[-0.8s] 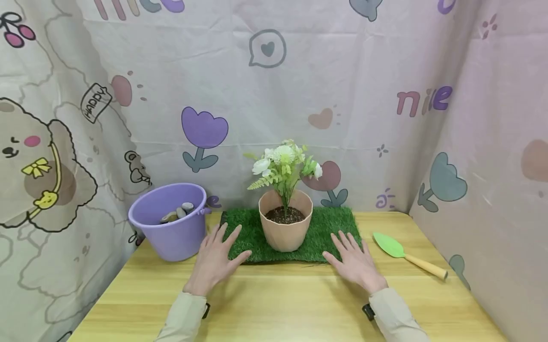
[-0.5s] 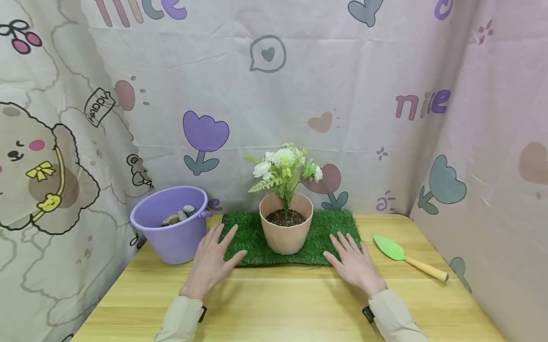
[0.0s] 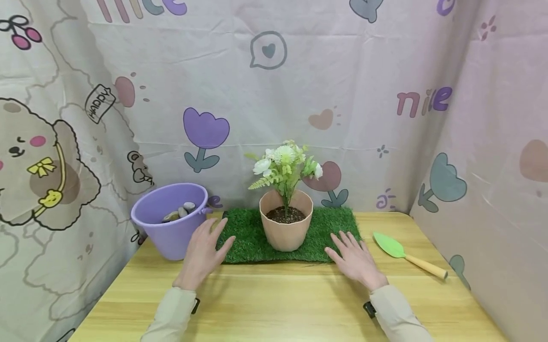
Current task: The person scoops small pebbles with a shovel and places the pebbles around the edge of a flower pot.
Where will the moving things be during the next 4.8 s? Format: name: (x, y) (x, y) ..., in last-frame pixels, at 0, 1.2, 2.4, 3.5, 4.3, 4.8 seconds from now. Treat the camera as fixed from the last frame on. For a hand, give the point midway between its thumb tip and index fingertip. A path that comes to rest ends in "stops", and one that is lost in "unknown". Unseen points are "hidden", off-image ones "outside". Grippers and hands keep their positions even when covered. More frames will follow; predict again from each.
purple plastic bucket: (172, 221) (172, 221) (173, 222) (167, 248) hidden hidden
small pale oval pebble: (189, 206) (189, 206) (189, 206) (179, 228) hidden hidden
left hand: (223, 230) (167, 214) (163, 234) (161, 247) unknown

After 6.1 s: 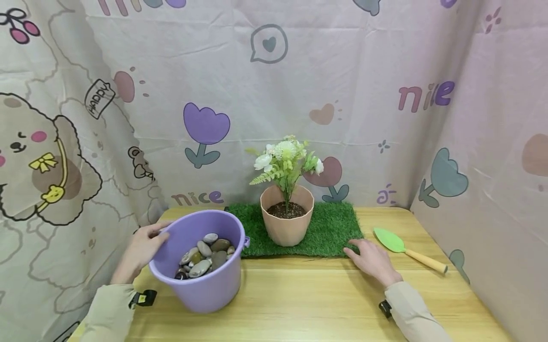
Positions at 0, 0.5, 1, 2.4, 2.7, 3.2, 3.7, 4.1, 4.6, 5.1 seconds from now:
purple plastic bucket: (200, 260) (222, 262) (238, 264) (266, 265) (271, 266) (279, 267) (285, 267) stops
green shovel with wooden handle: (404, 250) (404, 250) (404, 250) hidden (401, 251) (390, 241) (372, 231) (366, 231) stops
small pale oval pebble: (210, 237) (228, 239) (241, 240) (264, 242) (269, 242) (275, 243) (280, 242) stops
elongated gray pebble: (204, 248) (222, 250) (235, 250) (258, 253) (264, 254) (270, 253) (275, 253) stops
left hand: (162, 229) (184, 227) (200, 227) (224, 231) (230, 230) (237, 233) (242, 233) (245, 232) (240, 244) (238, 240)

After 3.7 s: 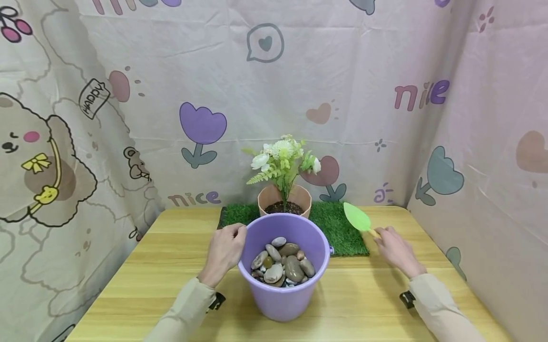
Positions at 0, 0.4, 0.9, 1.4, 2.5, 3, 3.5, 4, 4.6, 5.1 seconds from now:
green shovel with wooden handle: (370, 229) (363, 230) (365, 232) (362, 230) (341, 220) (332, 218) (319, 225) (314, 231) (310, 236) (308, 238)
left hand: (239, 232) (242, 231) (238, 243) (236, 240) (246, 231) stops
right hand: (372, 238) (366, 237) (367, 239) (365, 238) (342, 227) (334, 227) (323, 233) (317, 238) (316, 239) (309, 242)

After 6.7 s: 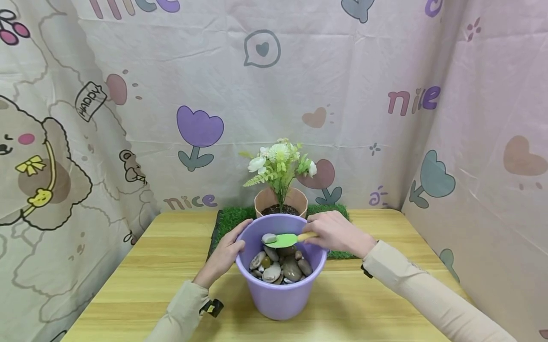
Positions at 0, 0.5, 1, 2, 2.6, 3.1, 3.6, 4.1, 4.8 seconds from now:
green shovel with wooden handle: (297, 238) (296, 235) (297, 234) (306, 227) (306, 213) (303, 205) (298, 206) (295, 209) (294, 209)
small pale oval pebble: (269, 238) (265, 233) (264, 233) (272, 223) (273, 208) (275, 200) (272, 202) stops
right hand: (298, 242) (300, 240) (301, 239) (309, 232) (310, 217) (305, 209) (300, 211) (294, 213) (294, 214)

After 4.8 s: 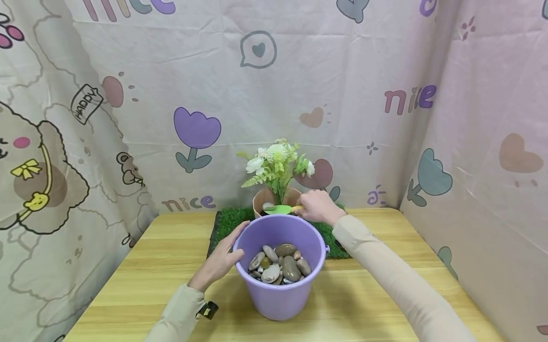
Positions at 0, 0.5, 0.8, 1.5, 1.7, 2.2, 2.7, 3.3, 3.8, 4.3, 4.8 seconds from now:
green shovel with wooden handle: (292, 209) (291, 210) (291, 210) (293, 208) (293, 208) (294, 208) (298, 209) (301, 211) (300, 221) (299, 232) (297, 243)
right hand: (292, 214) (291, 215) (291, 214) (294, 214) (294, 215) (296, 215) (298, 215) (305, 216) (305, 225) (303, 236) (302, 247)

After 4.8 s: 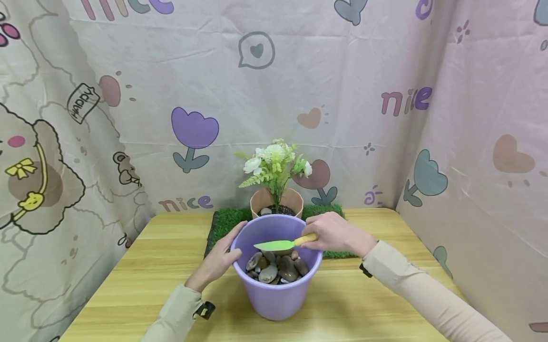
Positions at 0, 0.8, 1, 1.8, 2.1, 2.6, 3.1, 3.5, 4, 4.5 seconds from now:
green shovel with wooden handle: (295, 243) (296, 255) (295, 255) (291, 254) (289, 251) (291, 244) (293, 238) (296, 234) stops
elongated gray pebble: (269, 256) (269, 256) (269, 256) (269, 251) (267, 248) (267, 241) (265, 233) (268, 229) stops

